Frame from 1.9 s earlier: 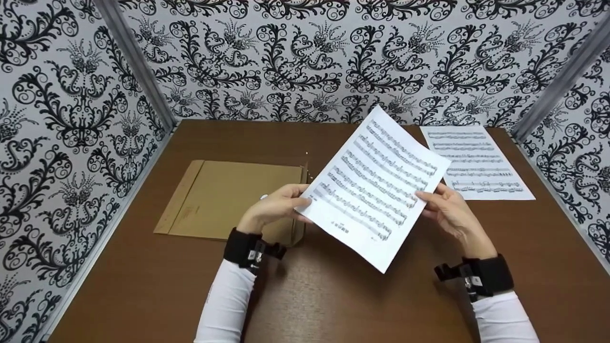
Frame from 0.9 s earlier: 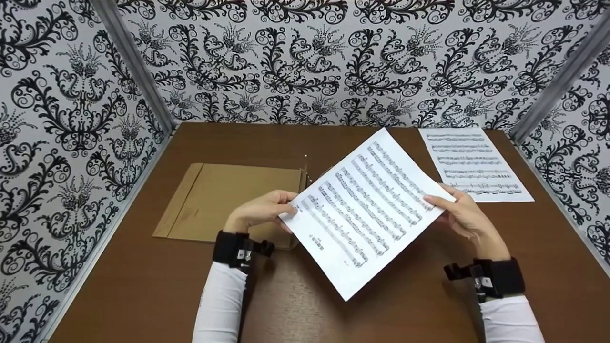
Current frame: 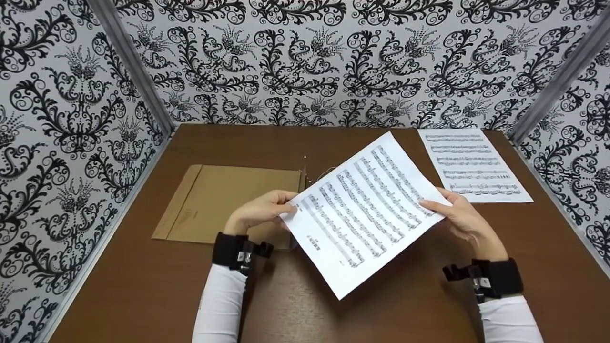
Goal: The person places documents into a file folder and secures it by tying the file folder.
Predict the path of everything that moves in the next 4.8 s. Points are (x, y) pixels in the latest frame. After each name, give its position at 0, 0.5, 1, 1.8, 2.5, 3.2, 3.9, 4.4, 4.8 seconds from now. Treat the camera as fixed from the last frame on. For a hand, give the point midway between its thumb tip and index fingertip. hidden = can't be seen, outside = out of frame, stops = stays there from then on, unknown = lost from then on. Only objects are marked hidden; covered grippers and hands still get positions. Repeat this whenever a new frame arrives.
sheet music page with title: (365, 214) (367, 206) (371, 194) (362, 187) (354, 193) (354, 205) (361, 212) stops
left hand: (305, 213) (308, 196) (316, 196) (322, 190) (313, 192) (310, 201) (316, 205) (315, 207) (309, 205)
right hand: (421, 200) (427, 195) (430, 192) (420, 191) (411, 200) (411, 199) (406, 203) (403, 212) (402, 211)

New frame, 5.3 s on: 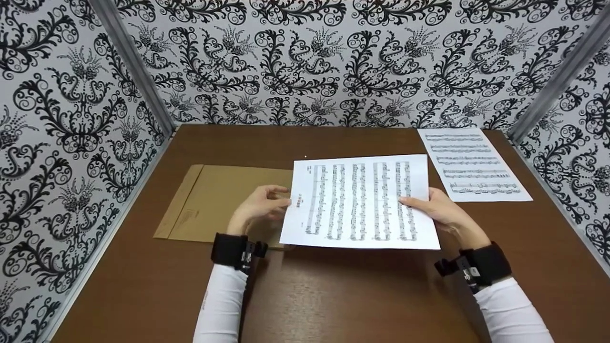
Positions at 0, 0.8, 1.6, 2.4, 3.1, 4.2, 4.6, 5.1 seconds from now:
sheet music page with title: (360, 202) (361, 201) (362, 203) (358, 200) (355, 198) (352, 197) (351, 197) (342, 200)
left hand: (292, 199) (298, 206) (300, 212) (296, 212) (294, 211) (293, 206) stops
right hand: (400, 201) (397, 194) (396, 192) (391, 191) (389, 193) (386, 197) (386, 198) (379, 200)

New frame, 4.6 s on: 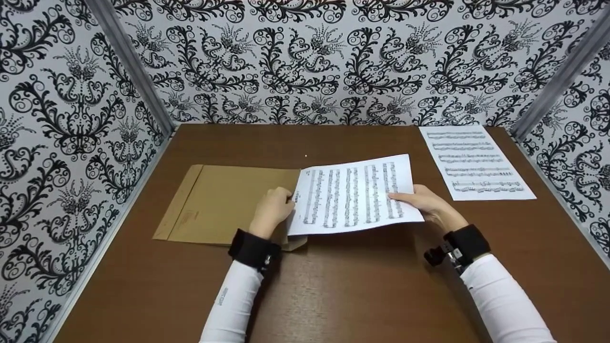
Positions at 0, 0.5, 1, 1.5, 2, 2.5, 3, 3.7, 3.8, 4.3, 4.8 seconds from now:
sheet music page with title: (353, 196) (343, 199) (330, 202) (318, 203) (308, 204) stops
right hand: (388, 198) (381, 199) (371, 200) (358, 200) (348, 200) (340, 199) (335, 200) (330, 198) (330, 197) (335, 198) (342, 202)

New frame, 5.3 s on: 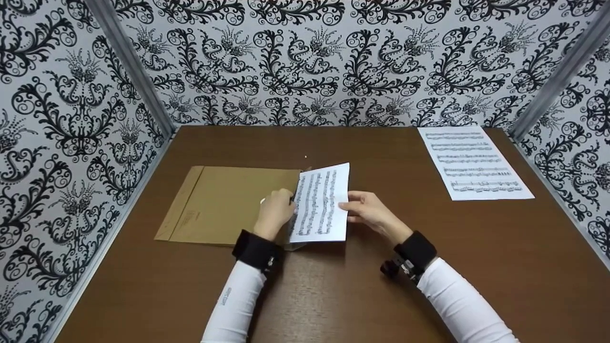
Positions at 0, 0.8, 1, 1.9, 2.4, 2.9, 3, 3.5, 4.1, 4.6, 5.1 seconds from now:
right hand: (339, 205) (328, 204) (325, 203) (316, 203) (314, 203) (312, 203) (311, 203) (312, 204) (309, 205) (304, 207) (298, 207)

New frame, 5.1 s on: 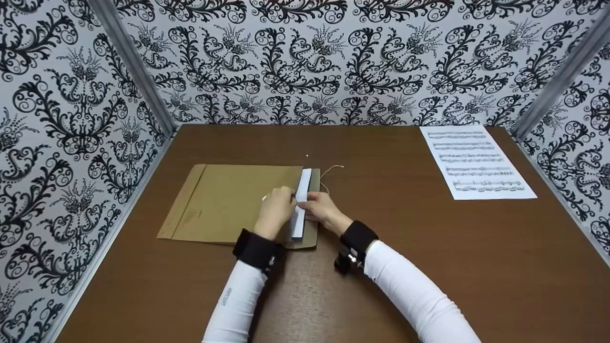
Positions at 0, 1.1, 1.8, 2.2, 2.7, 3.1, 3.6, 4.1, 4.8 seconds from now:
right hand: (299, 206) (294, 204) (290, 203) (289, 203) (288, 204) (288, 204) (297, 199) (308, 198) (326, 193)

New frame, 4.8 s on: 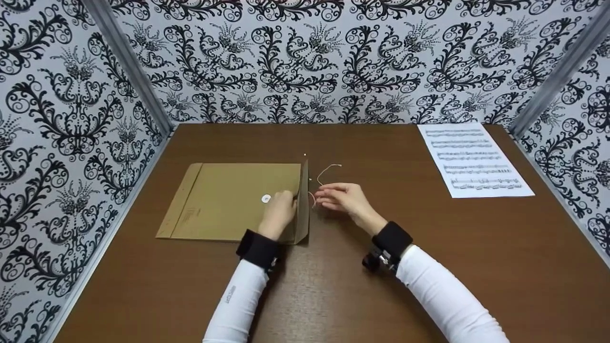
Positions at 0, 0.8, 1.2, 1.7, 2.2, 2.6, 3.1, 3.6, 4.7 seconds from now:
sheet music page without title: (471, 158) (471, 158) (471, 158) (471, 158) (471, 158) (471, 158) (470, 159) (467, 161) (455, 171)
left hand: (296, 205) (302, 193) (325, 194) (349, 214) (361, 236) (363, 245) (360, 244) (358, 245) (355, 243)
right hand: (324, 192) (380, 184) (442, 182) (492, 183) (498, 188) (492, 190) (489, 190) (487, 194) (473, 207)

